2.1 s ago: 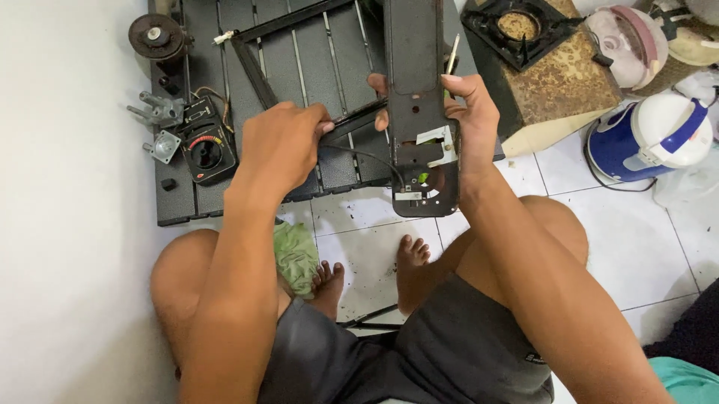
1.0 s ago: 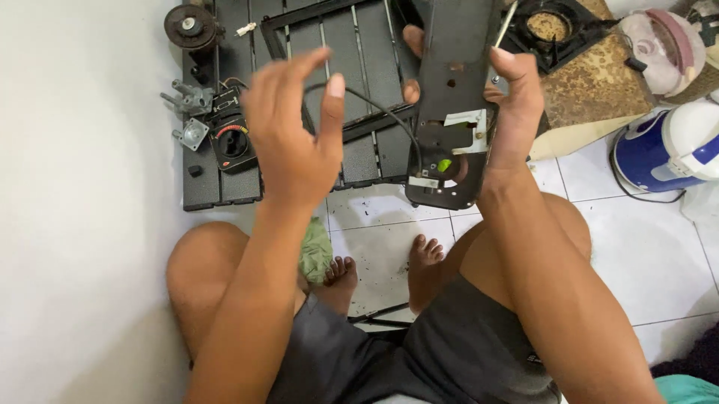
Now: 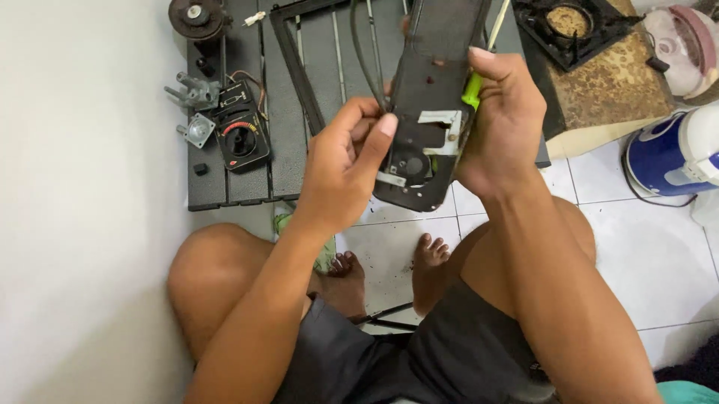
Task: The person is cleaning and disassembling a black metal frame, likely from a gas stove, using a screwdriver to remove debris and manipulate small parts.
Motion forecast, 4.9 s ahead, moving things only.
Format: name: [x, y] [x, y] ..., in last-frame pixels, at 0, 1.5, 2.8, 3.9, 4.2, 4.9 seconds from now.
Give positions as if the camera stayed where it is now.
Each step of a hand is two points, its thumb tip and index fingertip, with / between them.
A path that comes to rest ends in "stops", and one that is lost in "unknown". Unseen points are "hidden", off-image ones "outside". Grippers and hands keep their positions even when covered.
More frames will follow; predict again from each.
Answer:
black metal stove panel with attached wire: [436, 88] [390, 86] [341, 83] [370, 77] [372, 75] [381, 67]
green-handled screwdriver: [473, 90] [482, 92] [434, 134] [438, 133] [442, 130] [451, 125]
left hand: [390, 121]/[392, 134] [342, 89]/[409, 98] [372, 106]/[339, 97] [348, 90]/[347, 66] [347, 90]/[345, 62] [358, 97]/[346, 53]
right hand: [476, 52]/[414, 40] [421, 74]/[439, 66] [410, 147]/[384, 149] [396, 146]/[389, 133] [395, 149]/[390, 138] [402, 137]/[396, 130]

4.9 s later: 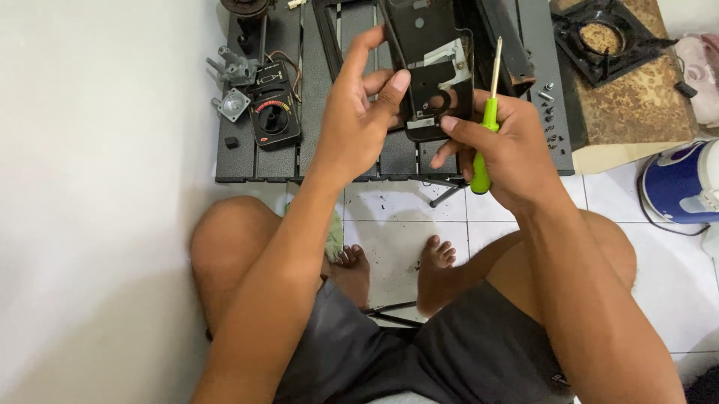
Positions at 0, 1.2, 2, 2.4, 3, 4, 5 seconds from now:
black metal stove panel with attached wire: [429, 50] [448, 47] [451, 49] [449, 49] [453, 42] [395, 36] [408, 51]
green-handled screwdriver: [490, 114] [501, 110] [510, 107] [508, 108] [498, 107] [513, 112] [465, 132]
left hand: [406, 76]/[396, 35] [432, 110]/[406, 32] [418, 88]/[407, 27] [419, 88]/[407, 27] [423, 98]/[412, 44] [416, 99]/[429, 47] [371, 44]/[452, 82]
right hand: [439, 123]/[434, 116] [451, 113]/[445, 98] [463, 119]/[463, 113] [457, 120]/[457, 113] [448, 111]/[443, 105] [465, 101]/[469, 56] [421, 129]/[425, 132]

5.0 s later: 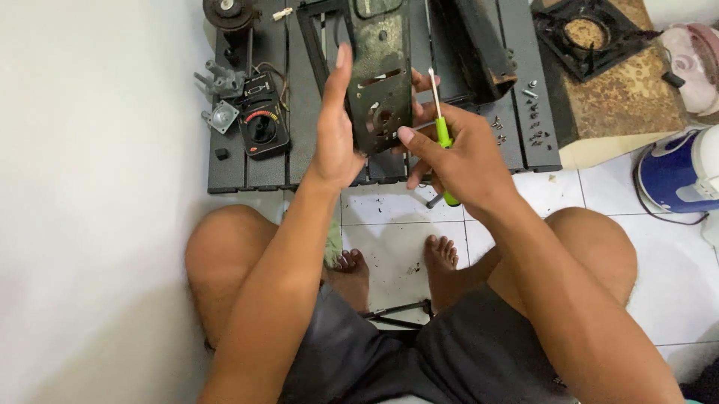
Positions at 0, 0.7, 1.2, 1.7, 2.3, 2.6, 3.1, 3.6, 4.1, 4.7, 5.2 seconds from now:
black metal stove panel with attached wire: [379, 58] [365, 58] [379, 62] [378, 72] [391, 64] [392, 62] [393, 65] [382, 72] [357, 69] [345, 66] [357, 68]
green-handled screwdriver: [443, 132] [444, 125] [420, 144] [411, 147] [424, 159] [421, 158] [421, 153] [419, 140] [430, 136] [420, 147] [422, 149]
left hand: [341, 53]/[425, 85] [336, 50]/[398, 75] [354, 56]/[404, 57] [349, 57]/[409, 65] [370, 69]/[409, 70] [372, 81]/[405, 66] [373, 87]/[407, 70] [357, 68]/[408, 70] [309, 42]/[401, 48] [300, 45]/[380, 37] [327, 51]/[390, 46]
right hand: [400, 132]/[404, 135] [421, 131]/[414, 131] [404, 158]/[390, 99] [397, 156]/[374, 109] [414, 154]/[384, 116] [408, 158]/[380, 119] [414, 159]/[385, 122] [421, 148]/[377, 120] [417, 148]/[412, 128] [412, 155]/[397, 131] [412, 160]/[402, 132]

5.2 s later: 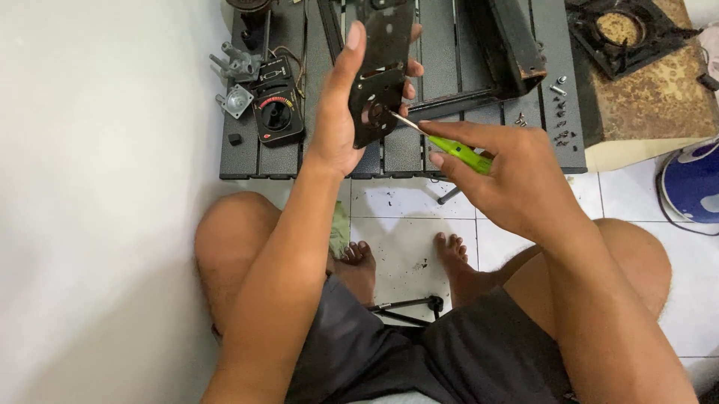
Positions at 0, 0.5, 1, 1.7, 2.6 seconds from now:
black metal stove panel with attached wire: [382, 54] [393, 60] [402, 60] [391, 62] [386, 60]
left hand: [352, 33]/[418, 31] [378, 54]/[431, 50] [392, 78]/[432, 78] [373, 71]/[427, 66] [377, 68]/[422, 72]
right hand: [434, 155]/[424, 124] [435, 152]/[413, 135] [434, 152]/[409, 136] [434, 155]/[415, 132] [446, 144]/[443, 142]

